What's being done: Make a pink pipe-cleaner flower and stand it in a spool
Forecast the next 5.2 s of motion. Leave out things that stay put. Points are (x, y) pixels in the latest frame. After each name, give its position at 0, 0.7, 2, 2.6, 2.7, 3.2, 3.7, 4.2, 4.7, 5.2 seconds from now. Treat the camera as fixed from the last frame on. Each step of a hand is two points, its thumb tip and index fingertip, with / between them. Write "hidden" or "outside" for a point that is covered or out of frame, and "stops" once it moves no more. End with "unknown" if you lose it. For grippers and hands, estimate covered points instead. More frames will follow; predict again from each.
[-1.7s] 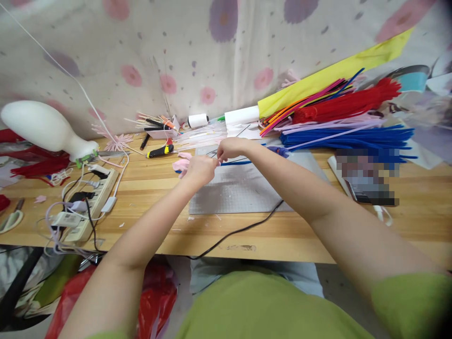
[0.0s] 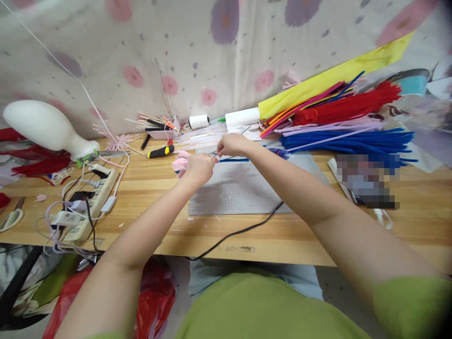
pink pipe-cleaner flower with blue stem: (185, 164) (183, 162) (204, 146) (198, 156) (200, 156) (209, 156) (199, 143) (196, 152) (195, 157) (206, 154)
left hand: (210, 164)/(214, 163) (207, 167)/(214, 166) (226, 157)/(224, 159) (220, 159)/(219, 162) (221, 159)/(221, 162) (228, 161)/(228, 161) (218, 151)/(219, 158) (222, 158)/(217, 159) (220, 157)/(217, 160) (228, 163)/(225, 163)
right hand: (219, 156)/(218, 156) (220, 167)/(218, 162) (224, 166)/(224, 168) (223, 161)/(222, 163) (225, 160)/(224, 161) (225, 164)/(226, 167) (222, 162)/(222, 165) (224, 164)/(222, 165) (224, 157)/(222, 160) (225, 168)/(228, 169)

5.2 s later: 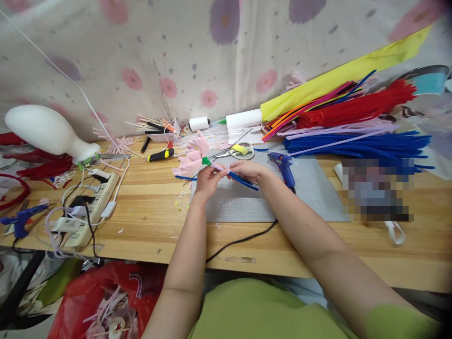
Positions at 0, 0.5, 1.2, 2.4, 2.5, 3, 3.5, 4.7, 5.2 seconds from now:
pink pipe-cleaner flower with blue stem: (205, 160) (202, 149) (195, 157) (207, 163) (208, 163) (213, 160) (205, 159) (196, 164) (204, 164)
left hand: (227, 170)/(225, 170) (224, 162)/(222, 163) (220, 161)/(217, 161) (228, 171)/(229, 170) (230, 171)/(230, 170) (232, 171)/(232, 171) (224, 170)/(222, 170) (223, 168)/(219, 168) (230, 175)/(229, 173)
right hand: (225, 174)/(228, 175) (226, 166)/(227, 178) (228, 173)/(225, 164) (229, 171)/(234, 172) (229, 170)/(233, 172) (228, 174)/(228, 174) (224, 174)/(228, 184) (228, 160)/(230, 164) (228, 181)/(229, 179)

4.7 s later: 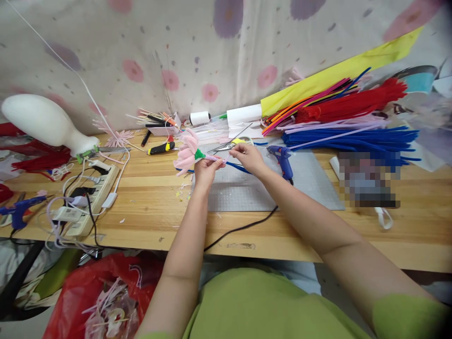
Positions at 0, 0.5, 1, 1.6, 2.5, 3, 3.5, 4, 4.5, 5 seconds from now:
pink pipe-cleaner flower with blue stem: (198, 154) (207, 154) (207, 148) (200, 151) (203, 152) (200, 152) (202, 150) (209, 148) (203, 155) (205, 158)
left hand: (225, 158)/(221, 159) (232, 164)/(231, 163) (232, 160)/(230, 160) (226, 153)/(224, 155) (229, 157)/(226, 157) (226, 155)/(224, 158) (226, 157)/(225, 157) (231, 162)/(231, 161) (224, 150)/(223, 155) (225, 154)/(222, 157)
right hand: (229, 152)/(232, 156) (229, 171)/(230, 170) (232, 174)/(232, 174) (232, 164)/(227, 162) unknown

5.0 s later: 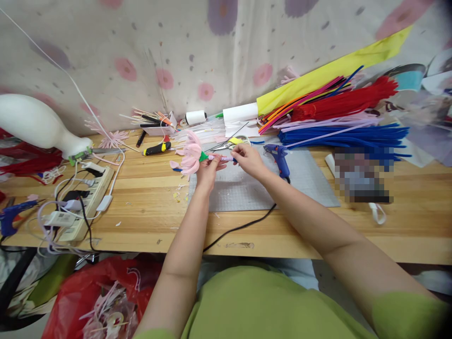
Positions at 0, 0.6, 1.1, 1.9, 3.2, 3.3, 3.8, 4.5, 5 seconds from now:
pink pipe-cleaner flower with blue stem: (202, 157) (204, 157) (197, 154) (206, 156) (202, 152) (203, 151) (195, 149) (192, 152) (193, 148)
left hand: (221, 153)/(219, 156) (223, 162)/(221, 163) (212, 151)/(213, 156) (220, 160)/(220, 161) (214, 149)/(219, 151) (215, 152)/(220, 153) (206, 149)/(211, 144) (205, 150)/(209, 149) (205, 149)/(211, 149)
right hand: (232, 153)/(233, 156) (229, 172)/(227, 170) (226, 155)/(227, 157) (230, 168)/(232, 167) (231, 163)/(231, 162) (231, 167)/(230, 165) (224, 161)/(223, 166) (223, 161)/(223, 164) (225, 166)/(224, 171)

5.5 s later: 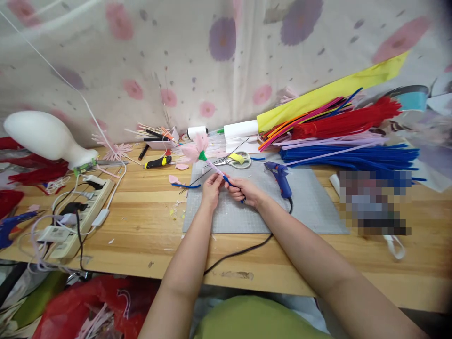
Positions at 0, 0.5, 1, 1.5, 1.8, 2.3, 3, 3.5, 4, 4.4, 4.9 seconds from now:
pink pipe-cleaner flower with blue stem: (202, 156) (201, 157) (212, 158) (232, 166) (227, 153) (226, 162) (222, 171) (210, 175) stops
left hand: (223, 174)/(225, 174) (224, 175)/(222, 176) (222, 179)/(219, 180) (225, 183)/(228, 185) (218, 167)/(221, 173) (214, 173)/(216, 173) (213, 178)/(215, 176) (202, 180)/(205, 179) (200, 182)/(205, 181) (199, 182)/(201, 185) (200, 179)/(201, 184)
right hand: (227, 179)/(227, 186) (221, 177)/(225, 183) (227, 174)/(230, 177) (227, 169)/(226, 169) (218, 162)/(217, 162) unknown

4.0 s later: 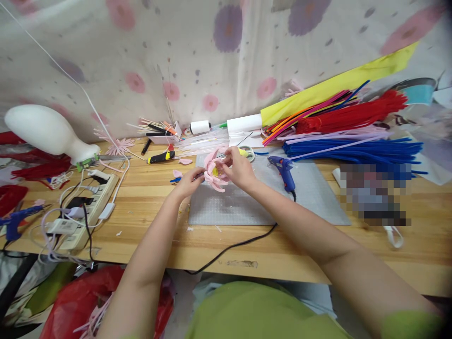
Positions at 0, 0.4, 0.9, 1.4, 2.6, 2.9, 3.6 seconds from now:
right hand: (221, 164)/(223, 155) (219, 161)/(219, 149) (226, 160)/(222, 153) (226, 160)/(223, 151) (224, 165)/(226, 161) (225, 164)/(227, 167) (226, 169)/(227, 169)

